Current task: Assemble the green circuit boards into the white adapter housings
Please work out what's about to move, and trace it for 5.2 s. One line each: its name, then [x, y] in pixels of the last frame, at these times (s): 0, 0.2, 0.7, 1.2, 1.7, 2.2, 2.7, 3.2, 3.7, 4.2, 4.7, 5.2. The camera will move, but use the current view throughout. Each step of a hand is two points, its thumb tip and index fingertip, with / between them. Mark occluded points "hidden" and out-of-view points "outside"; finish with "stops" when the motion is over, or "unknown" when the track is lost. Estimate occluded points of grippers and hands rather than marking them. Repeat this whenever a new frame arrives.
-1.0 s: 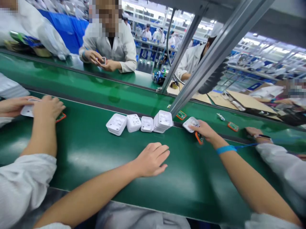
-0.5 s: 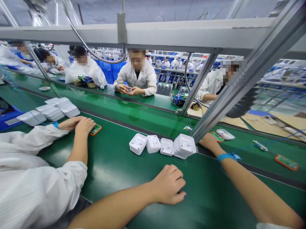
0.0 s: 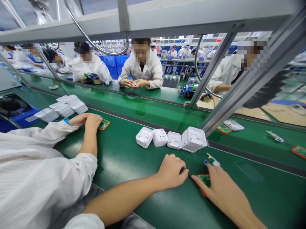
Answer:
green circuit board in orange frame: [204, 183] [194, 188] [192, 190] [193, 180] [194, 187] [192, 191] [221, 215] [226, 216] [210, 206] [211, 194] [212, 183] hidden
white adapter housing: [197, 136] [197, 136] [197, 136] [197, 136] [197, 136] [197, 136] [198, 135] [189, 176] [187, 189] stops
left hand: [188, 172]/[183, 171] [188, 175]/[184, 170] [191, 168]/[190, 163] [189, 161]/[192, 162] [189, 169]/[192, 173] [186, 170]/[189, 176] [203, 154]/[202, 127] [195, 192]/[196, 159] [194, 208]/[188, 178] [194, 210]/[186, 182] stops
right hand: [195, 173]/[202, 164] [197, 172]/[196, 167] [199, 162]/[202, 162] [200, 164]/[198, 163] [196, 165]/[194, 168] [192, 167]/[190, 171] [210, 178]/[205, 174] [219, 188]/[211, 181] [191, 178]/[188, 181] [188, 186]/[189, 187] [187, 183]/[188, 189] [189, 187]/[188, 188]

